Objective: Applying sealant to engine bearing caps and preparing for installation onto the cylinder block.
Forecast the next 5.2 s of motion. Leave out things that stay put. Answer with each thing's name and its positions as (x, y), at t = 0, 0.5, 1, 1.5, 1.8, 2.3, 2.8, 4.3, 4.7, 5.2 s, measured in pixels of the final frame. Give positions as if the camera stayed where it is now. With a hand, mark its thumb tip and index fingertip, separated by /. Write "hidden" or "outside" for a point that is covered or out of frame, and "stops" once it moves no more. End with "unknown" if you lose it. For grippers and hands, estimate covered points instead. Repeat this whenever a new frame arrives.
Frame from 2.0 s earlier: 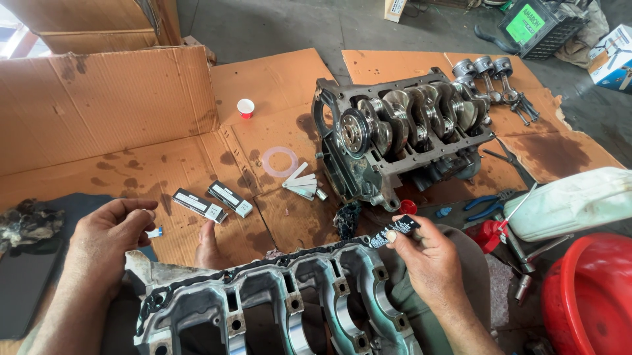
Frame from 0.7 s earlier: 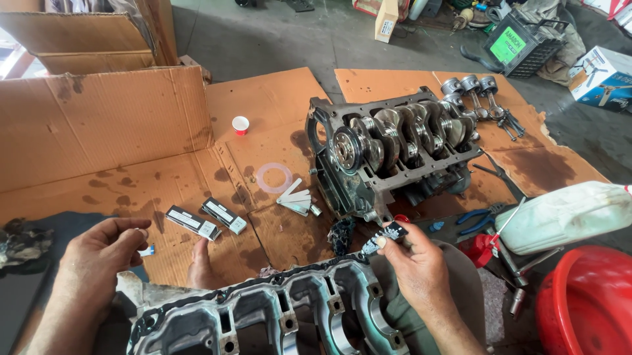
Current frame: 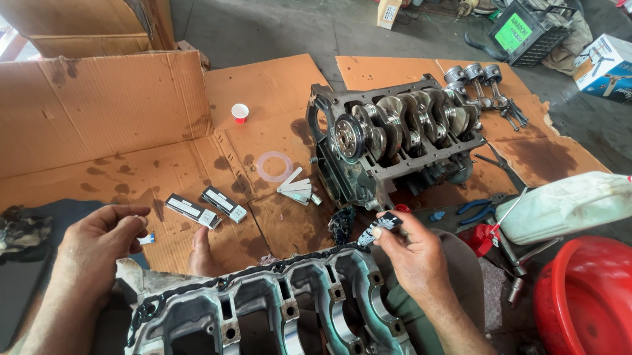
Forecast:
black sealant tube: (378, 229) (382, 229) (369, 227) (344, 232) (345, 231) (337, 234) (355, 220) (352, 249) (345, 249) (343, 247)
right hand: (378, 233)/(378, 218) (384, 232)/(385, 215) (370, 229)/(369, 219) (344, 235)/(341, 219) (345, 234)/(342, 218) (336, 236)/(335, 219) (361, 224)/(360, 209) (349, 256)/(356, 240) (340, 256)/(347, 240) (338, 255)/(347, 235)

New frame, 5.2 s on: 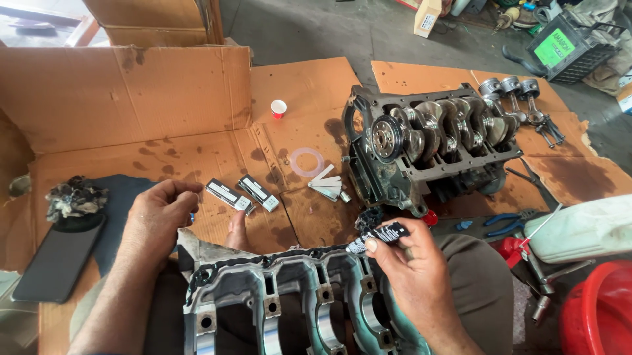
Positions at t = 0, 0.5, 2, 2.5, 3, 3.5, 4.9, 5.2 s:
black sealant tube: (377, 238) (331, 241) (290, 232) (280, 242) (282, 237) (266, 254) (502, 248) (474, 265)
aluminium bearing cap ladder frame: (304, 310) (302, 311) (300, 319) (299, 323) (299, 324) (299, 324) (303, 305) (297, 304)
left hand: (193, 197)/(199, 191) (192, 197)/(196, 191) (187, 200)/(192, 196) (188, 200)/(192, 196) (187, 200)/(191, 195) (185, 201)/(190, 196) (189, 187)/(196, 197) (179, 184)/(189, 205)
right hand: (372, 245)/(381, 227) (325, 249)/(334, 233) (290, 237)/(294, 216) (275, 249)/(282, 230) (277, 247)/(283, 227) (261, 263)/(268, 242) (509, 255)/(501, 232) (474, 268)/(482, 250)

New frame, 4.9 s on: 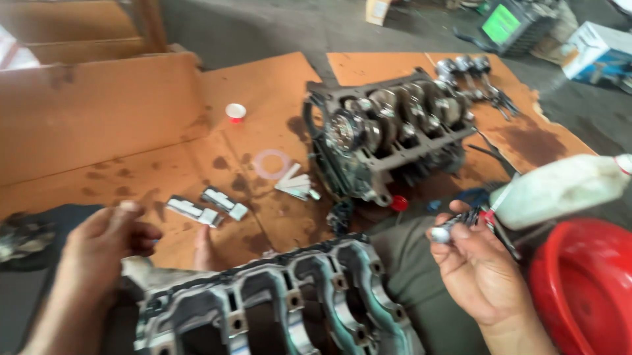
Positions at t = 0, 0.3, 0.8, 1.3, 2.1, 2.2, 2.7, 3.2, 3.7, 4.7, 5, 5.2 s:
black sealant tube: (456, 225) (437, 244) (456, 317) (448, 334) (443, 328) (444, 333) (443, 335) (436, 337) (443, 340) (440, 337) (443, 339) (437, 349)
aluminium bearing cap ladder frame: (276, 311) (272, 311) (263, 327) (270, 333) (267, 326) (267, 325) (267, 326) (264, 322) stops
small white tube cap: hidden (135, 222) (130, 223) (123, 217) (139, 208) (140, 209) (140, 208) (139, 206) stops
left hand: (135, 208)/(147, 218) (125, 207)/(142, 227) (119, 214)/(138, 229) (110, 202)/(132, 218) (133, 193)/(152, 209) (135, 192)/(153, 208) (133, 191)/(151, 208) stops
right hand: (463, 231)/(454, 209) (437, 247)/(443, 229) (456, 324)/(457, 291) (443, 345)/(452, 312) (438, 340)/(448, 310) (439, 342)/(448, 312) (435, 344)/(444, 314) (431, 348)/(437, 319) (438, 350)/(450, 320) (432, 353)/(444, 315) outside/(448, 319) outside/(442, 325)

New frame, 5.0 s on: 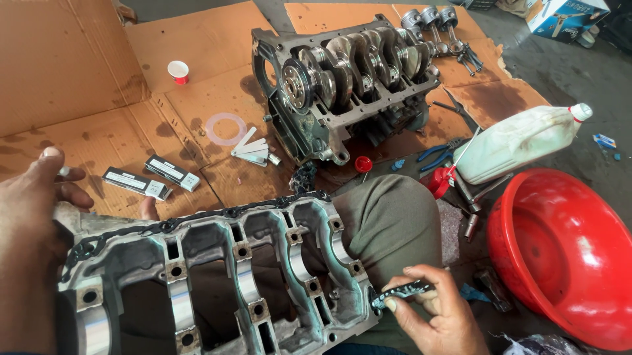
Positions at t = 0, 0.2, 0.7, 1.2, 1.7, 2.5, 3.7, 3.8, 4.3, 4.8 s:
black sealant tube: (404, 292) (397, 302) (402, 314) (411, 301) (402, 309) (409, 293) (403, 316) (404, 316) (408, 317) (399, 319)
aluminium bearing cap ladder frame: (223, 290) (223, 289) (219, 290) (221, 290) (219, 292) (221, 293) (227, 294) (229, 295) (233, 298) (234, 298)
right hand: (395, 308)/(409, 273) (389, 315)/(402, 279) (395, 325)/(407, 294) (400, 313)/(415, 285) (396, 318)/(409, 291) (397, 306)/(410, 278) (399, 330)/(409, 291) (398, 331)/(409, 292) (400, 330)/(416, 297) (392, 334)/(408, 301)

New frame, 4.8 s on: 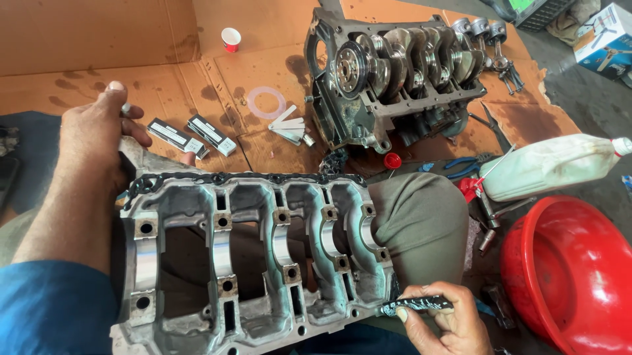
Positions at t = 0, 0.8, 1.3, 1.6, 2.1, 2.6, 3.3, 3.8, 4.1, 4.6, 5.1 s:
black sealant tube: (416, 305) (405, 304) (397, 306) (392, 310) (386, 305) (390, 297) (430, 282) (455, 293) (443, 300) (443, 295) (423, 293)
right hand: (405, 318)/(428, 289) (394, 315)/(415, 287) (388, 315)/(407, 289) (383, 315)/(401, 291) (376, 314)/(390, 287) (382, 307)/(392, 280) (416, 294)/(435, 269) (468, 295)/(464, 282) (451, 307)/(445, 281) (473, 290)/(448, 277) (450, 287)/(431, 278)

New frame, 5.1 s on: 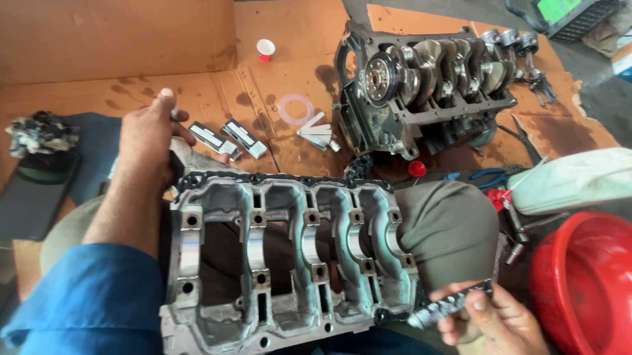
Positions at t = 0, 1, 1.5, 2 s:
black sealant tube: (450, 305) (422, 315) (415, 315) (411, 319)
right hand: (479, 300)/(459, 290) (427, 326)/(440, 297) (417, 327)/(433, 300) (416, 329)/(429, 303)

